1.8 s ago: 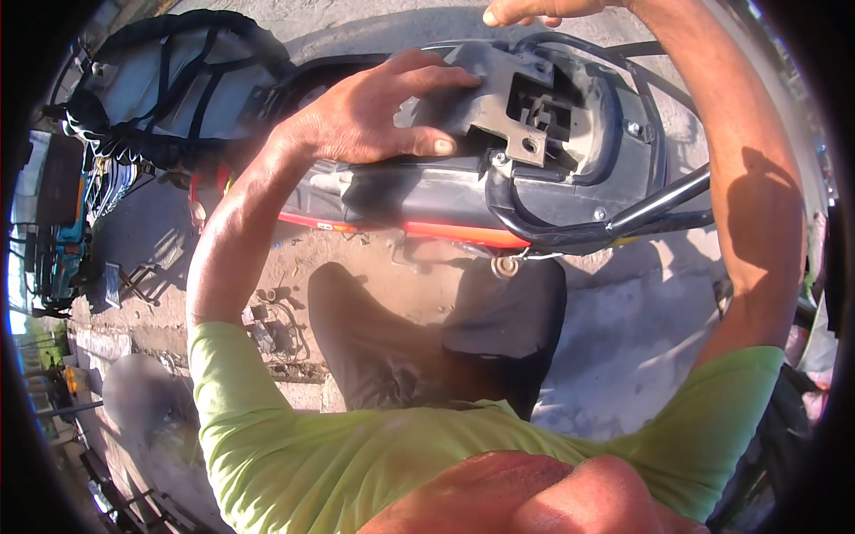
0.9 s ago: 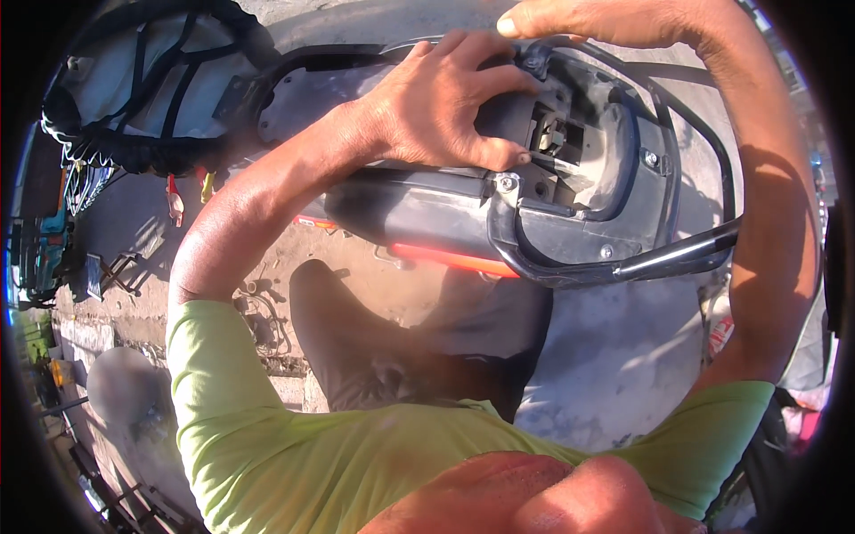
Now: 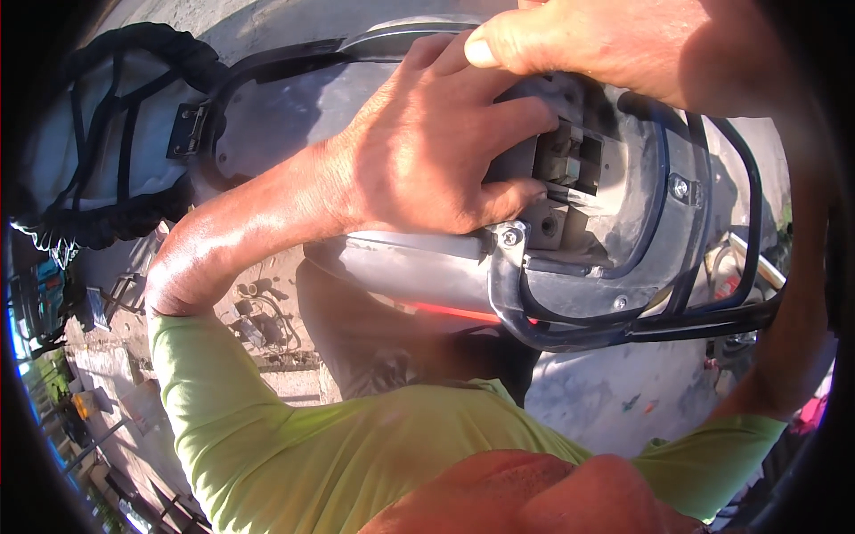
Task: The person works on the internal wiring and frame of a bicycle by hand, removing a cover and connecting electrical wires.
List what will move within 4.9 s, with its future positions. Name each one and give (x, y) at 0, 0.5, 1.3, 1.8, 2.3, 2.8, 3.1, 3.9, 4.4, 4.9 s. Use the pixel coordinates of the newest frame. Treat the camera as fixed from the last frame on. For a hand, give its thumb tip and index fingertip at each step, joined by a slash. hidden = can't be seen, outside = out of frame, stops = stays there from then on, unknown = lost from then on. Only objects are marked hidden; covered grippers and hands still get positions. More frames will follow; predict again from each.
dark plastic cover panel: (367, 127) (360, 133) (328, 183) (322, 182) (315, 179) (272, 179) (190, 204) (264, 145) stops
left hand: (520, 182)/(549, 117) (495, 182)/(518, 118) (369, 160)/(366, 118) (307, 173)/(307, 119) (292, 169)/(299, 101) (254, 173)/(245, 150) (202, 122)/(170, 126) (267, 171)/(268, 135) (351, 184)/(365, 156) (339, 172)/(333, 153)
right hand: (567, 58)/(538, 19) (559, 56)/(529, 17) (499, 159)/(461, 83) (508, 164)/(471, 81) (503, 184)/(465, 81) (508, 175)/(480, 75) (481, 190)/(430, 53) (486, 39)/(468, 30) (484, 35)/(491, 26) (480, 27)/(491, 24)

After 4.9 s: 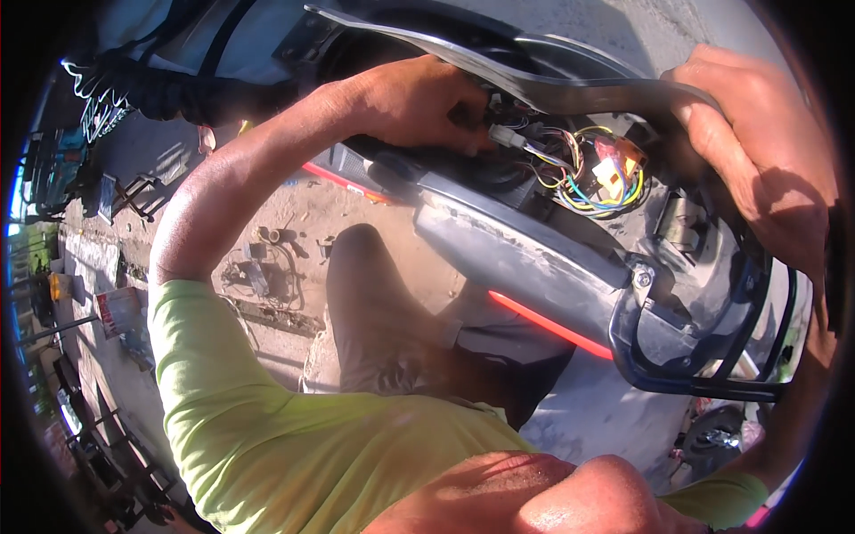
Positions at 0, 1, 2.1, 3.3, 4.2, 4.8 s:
dark plastic cover panel: (534, 80) (665, 15) (218, 264) (224, 323) stops
orange terminal block with wires and black cap: (478, 145) (478, 145) hidden (541, 76) (533, 106) (543, 107)
left hand: (472, 151)/(467, 130) (434, 97)/(435, 78) (204, 287)/(206, 281) (531, 67)/(548, 49) (524, 94)/(529, 74) (527, 116)/(522, 90)
right hand: (695, 108)/(694, 106) (737, 19)/(727, 3) (492, 139)/(518, 118) (588, 96)/(568, 80) (575, 104)/(551, 91) (577, 102)/(548, 86)

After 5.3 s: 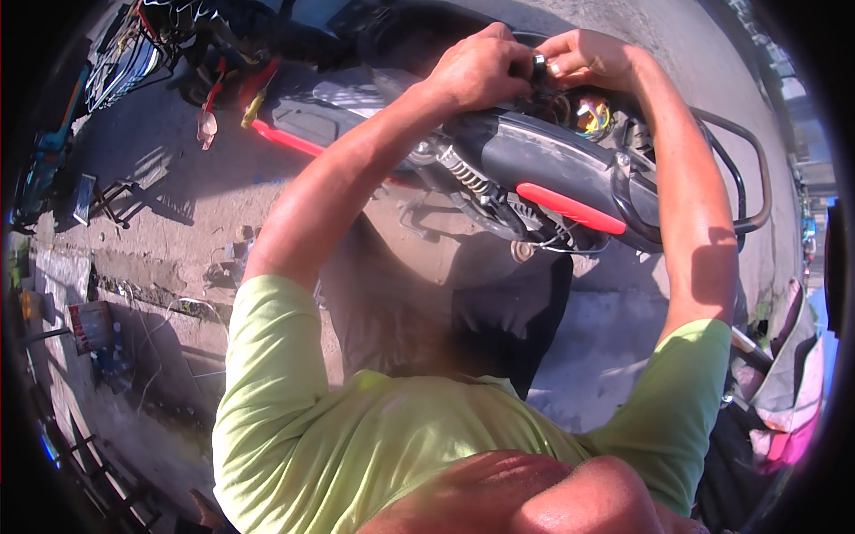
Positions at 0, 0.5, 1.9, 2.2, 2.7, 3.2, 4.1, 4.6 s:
left hand: (521, 84)/(522, 75) (514, 55)/(513, 50) (511, 73)/(506, 58) (516, 71)/(512, 58) (518, 64)/(520, 62) (518, 70)/(517, 69) (522, 74)/(511, 73) (485, 27)/(490, 22)
right hand: (551, 74)/(530, 67) (559, 73)/(537, 64) (545, 73)/(545, 71) (534, 63)/(528, 63) (542, 52)/(527, 59) (540, 56)/(522, 64) (539, 68)/(522, 68) (547, 79)/(521, 66)

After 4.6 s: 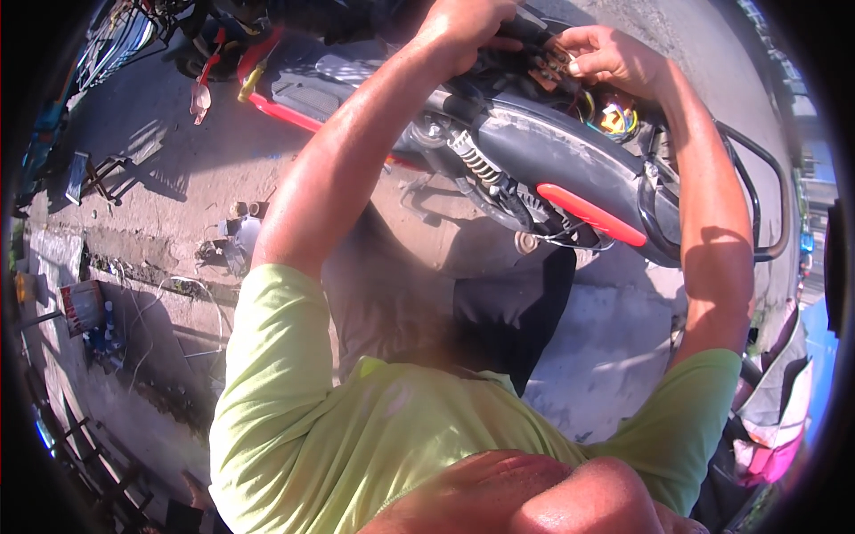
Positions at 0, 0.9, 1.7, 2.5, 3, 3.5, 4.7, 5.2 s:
left hand: (511, 9)/(518, 5) (541, 52)/(537, 30) (547, 77)/(536, 37) (547, 73)/(537, 48) (549, 56)/(536, 41) (542, 42)/(540, 60) (537, 32)/(530, 54) (532, 20)/(521, 25)
right hand: (573, 71)/(544, 54) (571, 68)/(546, 48) (562, 65)/(542, 43) (562, 72)/(545, 53) (560, 63)/(545, 48) (559, 61)/(545, 47) (562, 48)/(541, 42) (552, 52)/(534, 50)

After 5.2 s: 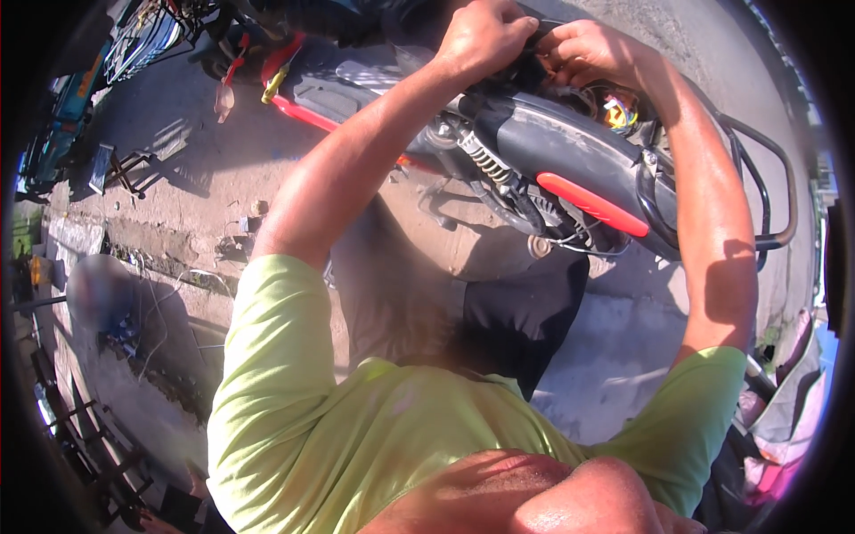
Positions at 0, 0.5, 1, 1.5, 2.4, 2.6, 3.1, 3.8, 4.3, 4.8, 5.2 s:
orange terminal block with wires and black cap: (545, 60) (539, 73) (533, 86) (533, 86) (533, 86) (533, 86) (550, 78) (548, 71) (543, 75) stops
left hand: (534, 21)/(525, 27) (539, 99)/(537, 89) (601, 91)/(608, 75) (553, 32)/(551, 24) (482, 96)/(487, 89) (484, 77)/(495, 77) (508, 52)/(523, 44) (530, 54)/(550, 43) (527, 51)/(541, 47) stops
right hand: (556, 51)/(539, 51) (682, 58)/(674, 49) (720, 44)/(706, 27) (692, 62)/(685, 49) (692, 83)/(689, 69) (643, 68)/(642, 56) (548, 84)/(543, 79) (555, 90)/(543, 78) (559, 94)/(551, 82) (556, 95)/(545, 82) (543, 83)/(540, 79)

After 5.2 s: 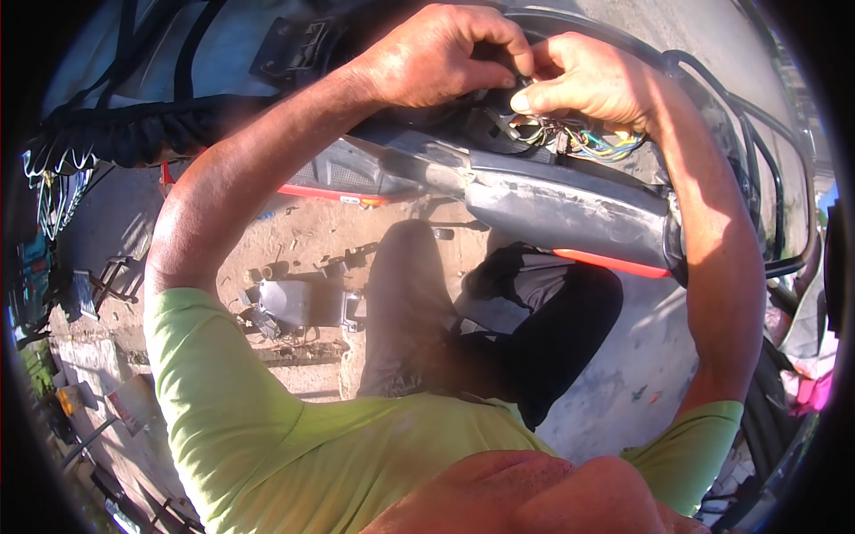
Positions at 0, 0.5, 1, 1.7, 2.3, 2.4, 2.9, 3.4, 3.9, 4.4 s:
orange terminal block with wires and black cap: (521, 91) (518, 77) (532, 75) (531, 83) (530, 85) (532, 87) (519, 79) (513, 73) (521, 71) (520, 75)
left hand: (511, 78)/(527, 68) (510, 74)/(514, 57) (507, 63)/(493, 78) (514, 70)/(497, 87) (513, 79)/(497, 92) (511, 77)/(496, 91) (519, 105)/(482, 75) (501, 105)/(480, 80) (489, 76)/(474, 59) (505, 63)/(505, 47)
right hand: (527, 107)/(519, 94) (518, 90)/(523, 88) (547, 59)/(537, 69) (545, 63)/(532, 67) (544, 60)/(529, 66) (541, 63)/(527, 67) (525, 55)/(528, 71) (511, 73)/(517, 82) (515, 87)/(534, 76) (509, 91)/(518, 49)

